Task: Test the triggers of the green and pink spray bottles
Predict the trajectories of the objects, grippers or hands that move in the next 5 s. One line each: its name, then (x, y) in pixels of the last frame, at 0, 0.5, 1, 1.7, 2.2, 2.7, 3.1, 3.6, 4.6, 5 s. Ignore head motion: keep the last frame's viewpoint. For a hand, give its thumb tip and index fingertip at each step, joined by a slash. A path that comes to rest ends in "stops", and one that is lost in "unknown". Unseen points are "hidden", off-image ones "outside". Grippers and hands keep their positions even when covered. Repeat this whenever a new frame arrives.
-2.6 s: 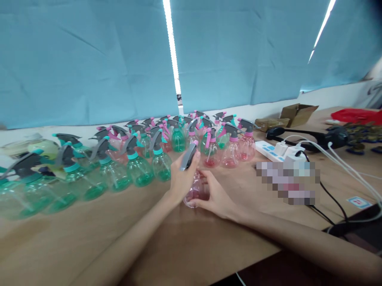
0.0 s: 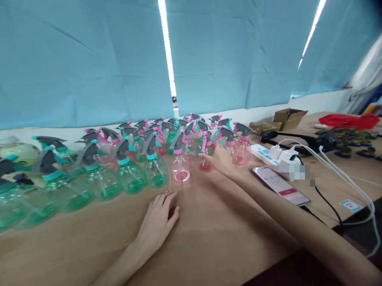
pink spray bottle: (207, 154) (207, 180) (197, 222) (186, 221) (184, 213) (183, 207) stops
left hand: (176, 207)/(177, 195) (181, 200)/(179, 189) (206, 208)/(211, 172) (190, 196)/(201, 182) unknown
right hand: (201, 154)/(210, 145) (209, 183)/(207, 174) (213, 221)/(192, 209) (209, 210)/(195, 198) (198, 189)/(196, 180) (199, 191)/(197, 178) stops

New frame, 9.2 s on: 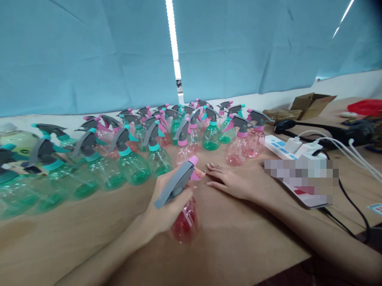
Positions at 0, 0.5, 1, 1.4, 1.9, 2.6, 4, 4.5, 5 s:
left hand: (189, 187)/(202, 176) (191, 185)/(195, 181) (193, 185)/(200, 176) (190, 185)/(197, 181) unknown

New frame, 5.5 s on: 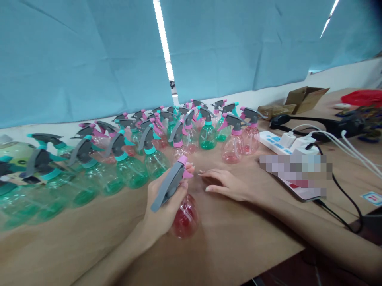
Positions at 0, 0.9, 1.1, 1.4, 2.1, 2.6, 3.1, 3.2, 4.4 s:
pink spray bottle: (183, 206) (210, 177) (212, 167) (207, 154) (203, 150) stops
pink spray bottle: (234, 144) (234, 144) (234, 144) (234, 144) (234, 144) (232, 143) (238, 150) (242, 158) (174, 205)
left hand: (185, 183)/(189, 176) (215, 155)/(212, 144) (209, 163)/(202, 148) (190, 182)/(190, 177) (192, 186)/(194, 183) (192, 182)/(192, 182) (193, 183)/(193, 183) (194, 183)/(194, 184) (173, 182)/(173, 185)
right hand: (204, 191)/(198, 176) (203, 207)/(202, 171) (208, 188)/(210, 159) (203, 165)/(209, 146) (206, 159)/(210, 141) (235, 135)/(243, 125) (231, 144)/(236, 132) (235, 156)/(237, 143) (188, 230)/(179, 187)

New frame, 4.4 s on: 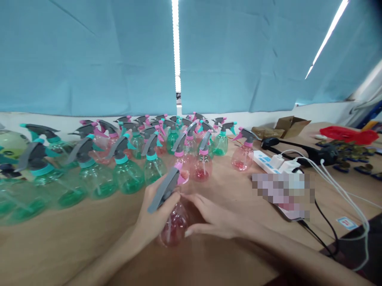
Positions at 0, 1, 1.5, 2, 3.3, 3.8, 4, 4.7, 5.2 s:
left hand: (178, 191)/(177, 194) (181, 196)/(186, 198) (179, 196)/(185, 196) (179, 198)/(187, 192) (179, 196)/(181, 201) unknown
right hand: (187, 241)/(180, 196) (193, 225)/(182, 204) (193, 221)/(182, 203) (195, 213)/(187, 201) (200, 220)/(191, 199) (199, 214)/(191, 198) (198, 212)/(190, 199) (202, 215)/(195, 191) (202, 214)/(196, 191)

